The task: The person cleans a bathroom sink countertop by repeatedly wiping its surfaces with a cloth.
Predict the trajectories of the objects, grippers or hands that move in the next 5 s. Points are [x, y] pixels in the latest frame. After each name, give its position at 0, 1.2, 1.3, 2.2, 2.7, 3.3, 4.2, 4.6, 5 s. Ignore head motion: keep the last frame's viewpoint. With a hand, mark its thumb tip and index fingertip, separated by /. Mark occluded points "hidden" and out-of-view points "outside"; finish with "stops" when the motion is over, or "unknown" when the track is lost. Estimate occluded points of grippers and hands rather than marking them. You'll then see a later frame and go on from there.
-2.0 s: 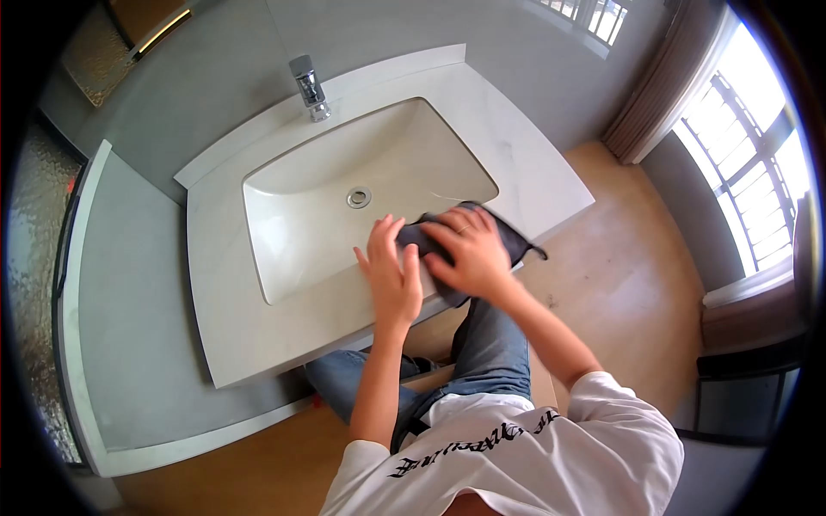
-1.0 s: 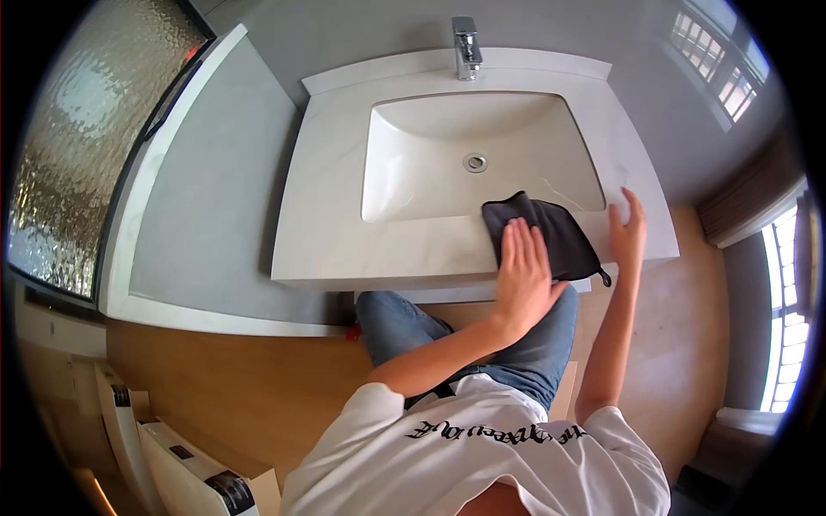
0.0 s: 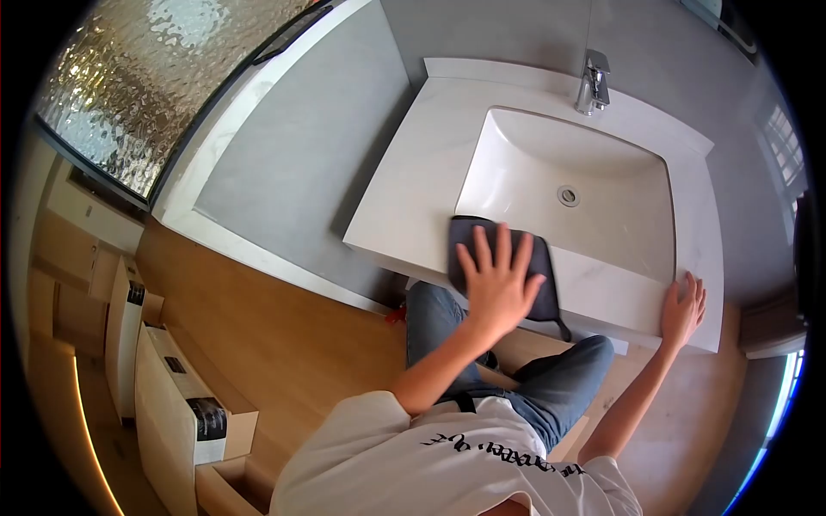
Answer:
dark gray cleaning cloth: [503, 267] [420, 227] [416, 196] [390, 239] [427, 161] [450, 95] [443, 216] [452, 149] [472, 101]
left hand: [538, 275]/[526, 234] [451, 230]/[435, 192] [447, 189]/[427, 160] [413, 251]/[405, 211] [450, 158]/[439, 130] [462, 79]/[427, 75] [461, 226]/[460, 189] [465, 147]/[465, 119] [485, 89]/[456, 81]

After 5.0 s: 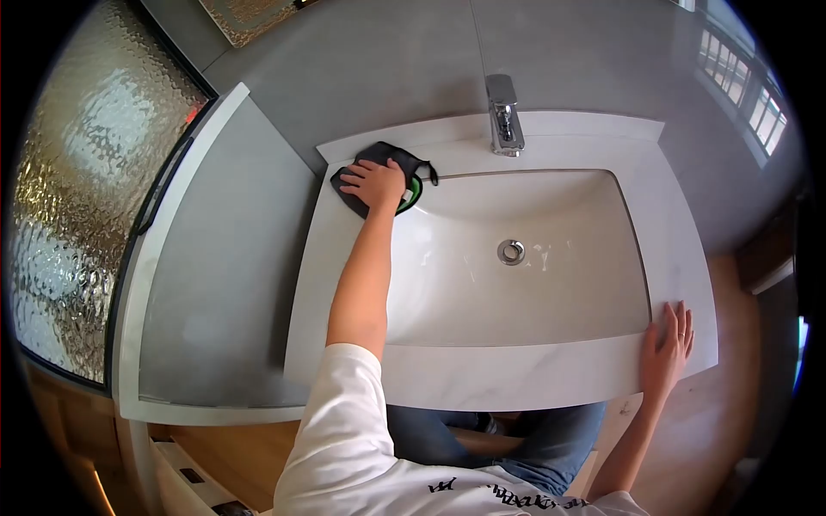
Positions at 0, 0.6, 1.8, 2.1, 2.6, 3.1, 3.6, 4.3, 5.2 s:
dark gray cleaning cloth: [378, 179] [469, 171] [581, 165] [651, 204] [634, 181] [660, 235] [661, 347] [644, 201] [675, 294]
left hand: [387, 161]/[356, 162] [478, 164]/[467, 142] [598, 148]/[588, 141] [668, 206]/[672, 202] [653, 185]/[648, 156] [681, 236]/[670, 199] [679, 359]/[690, 313] [662, 198]/[650, 166] [693, 301]/[693, 259]
right hand: [657, 327]/[670, 305] [654, 329]/[670, 307] [650, 332]/[666, 310] [651, 332]/[668, 310] [653, 334]/[669, 310] [672, 331]/[698, 311] [722, 326]/[731, 311] [710, 320]/[717, 312] [717, 319]/[722, 307]

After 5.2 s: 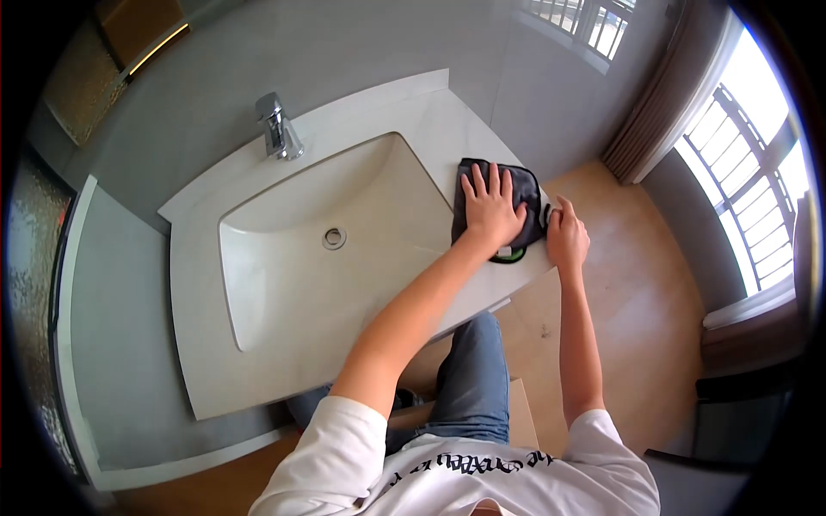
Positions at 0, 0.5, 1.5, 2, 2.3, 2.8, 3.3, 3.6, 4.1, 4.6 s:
dark gray cleaning cloth: [498, 208] [381, 333] [267, 379] [350, 343] [340, 352] [229, 390] [210, 386] [242, 384] [198, 317] [234, 379]
left hand: [521, 206]/[504, 170] [415, 341]/[381, 301] [284, 375]/[246, 355] [393, 332]/[345, 302] [379, 353]/[344, 320] [240, 374]/[210, 368] [212, 365]/[187, 358] [261, 372]/[224, 354] [206, 296]/[186, 287] [257, 373]/[225, 346]
right hand: [557, 210]/[560, 198] [554, 212]/[557, 199] [519, 198]/[540, 179] stops

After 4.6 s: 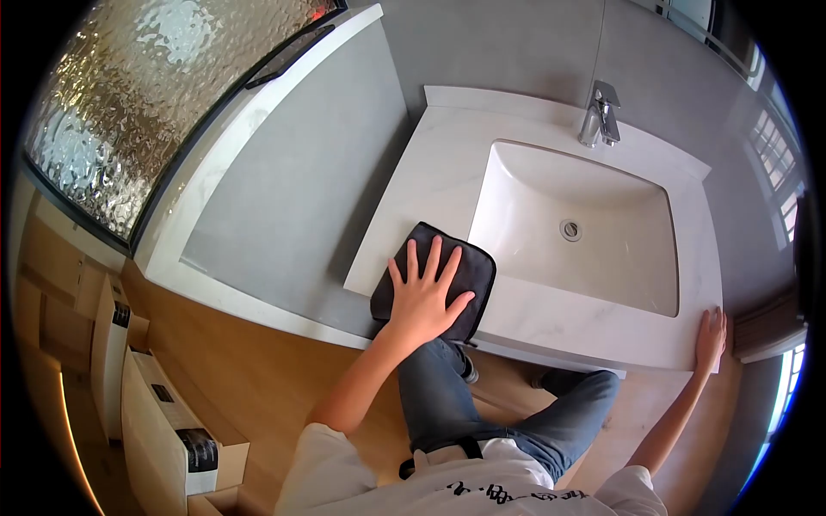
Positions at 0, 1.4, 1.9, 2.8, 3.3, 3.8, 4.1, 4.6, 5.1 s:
dark gray cleaning cloth: [435, 283] [458, 160] [466, 293] [639, 344] [707, 334] [677, 341] [691, 302] [688, 204] [690, 200]
left hand: [465, 294]/[454, 248] [486, 154]/[463, 129] [494, 304]/[478, 256] [607, 314]/[611, 287] [597, 323]/[596, 292] stops
right hand: [707, 313]/[719, 307] [708, 314]/[720, 307] [705, 314]/[718, 308] [616, 339]/[639, 321] [709, 308]/[727, 313] [651, 337]/[683, 316] [669, 289]/[700, 268] [671, 178]/[702, 189] [672, 178]/[697, 180]

